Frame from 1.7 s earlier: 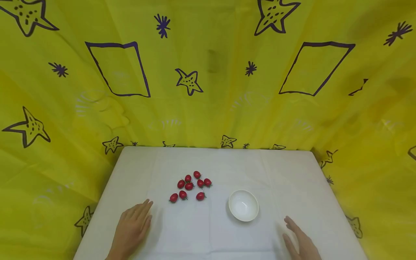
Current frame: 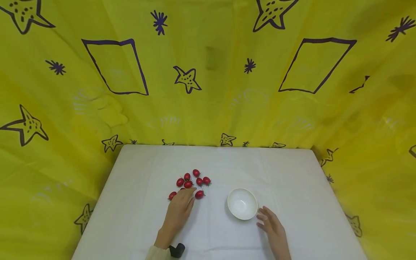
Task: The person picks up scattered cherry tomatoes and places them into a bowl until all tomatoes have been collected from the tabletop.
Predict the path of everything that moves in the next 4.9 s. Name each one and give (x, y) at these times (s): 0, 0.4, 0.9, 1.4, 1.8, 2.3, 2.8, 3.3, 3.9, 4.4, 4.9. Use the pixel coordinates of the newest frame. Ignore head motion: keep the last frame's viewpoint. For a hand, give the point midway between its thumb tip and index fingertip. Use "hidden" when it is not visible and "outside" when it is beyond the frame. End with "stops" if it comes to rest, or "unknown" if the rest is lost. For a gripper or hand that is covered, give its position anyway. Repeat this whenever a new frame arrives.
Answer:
red cherry tomato: (200, 194) (200, 194) (203, 197) (203, 197) (208, 197) (217, 200) (229, 203) (241, 207) stops
left hand: (199, 195) (205, 196) (208, 198) (207, 199) (212, 200) (221, 202) (233, 204) (245, 208) (248, 209) (246, 210) (244, 207)
right hand: (267, 212) (264, 208) (259, 206) (258, 204) stops

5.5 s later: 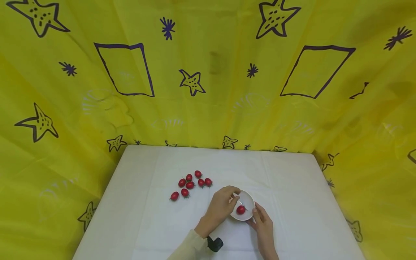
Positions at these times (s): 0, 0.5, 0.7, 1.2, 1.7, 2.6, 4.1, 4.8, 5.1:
red cherry tomato: (174, 196) (174, 196) (174, 196) (174, 196) (173, 195) (170, 194) (187, 195) (208, 198) (226, 205)
left hand: (243, 196) (227, 194) (219, 195) (204, 194) (186, 195) (175, 195) (193, 197) (215, 200) (232, 206)

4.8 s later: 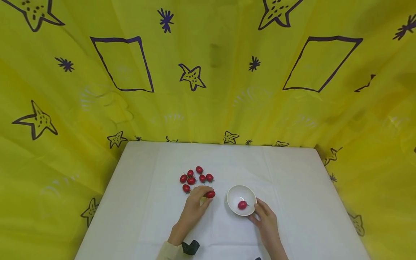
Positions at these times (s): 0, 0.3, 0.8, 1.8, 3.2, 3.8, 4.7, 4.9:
red cherry tomato: (210, 194) (228, 201) (240, 204) hidden (237, 200) stops
left hand: (216, 196) (234, 202) (246, 205) (244, 205) (240, 190) (217, 189) (191, 189) (191, 190)

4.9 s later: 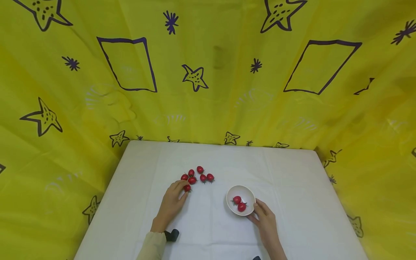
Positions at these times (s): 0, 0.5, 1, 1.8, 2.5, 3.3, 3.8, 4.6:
red cherry tomato: (187, 188) (188, 188) (187, 189) (188, 190) (200, 191) (213, 193) (224, 195) (242, 200)
left hand: (192, 189) (192, 190) (190, 190) (192, 191) (204, 193) (216, 195) (228, 197) (246, 201)

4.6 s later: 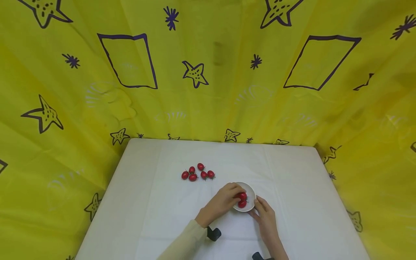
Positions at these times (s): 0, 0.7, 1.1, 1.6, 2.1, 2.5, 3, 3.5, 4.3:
left hand: (247, 197) (248, 197) (248, 195) (246, 193) (237, 183) (218, 175) (199, 171) (189, 174) (188, 177)

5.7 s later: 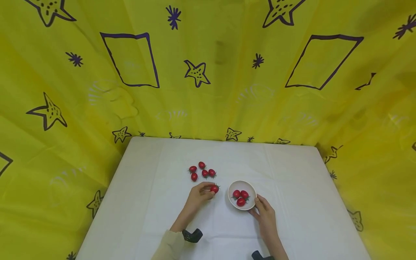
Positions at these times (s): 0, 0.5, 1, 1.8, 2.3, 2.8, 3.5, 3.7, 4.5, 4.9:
red cherry tomato: (214, 188) (227, 193) (240, 197) stops
left hand: (218, 190) (232, 194) (244, 197) (246, 196) (238, 192) (213, 188) (196, 182) (194, 180) stops

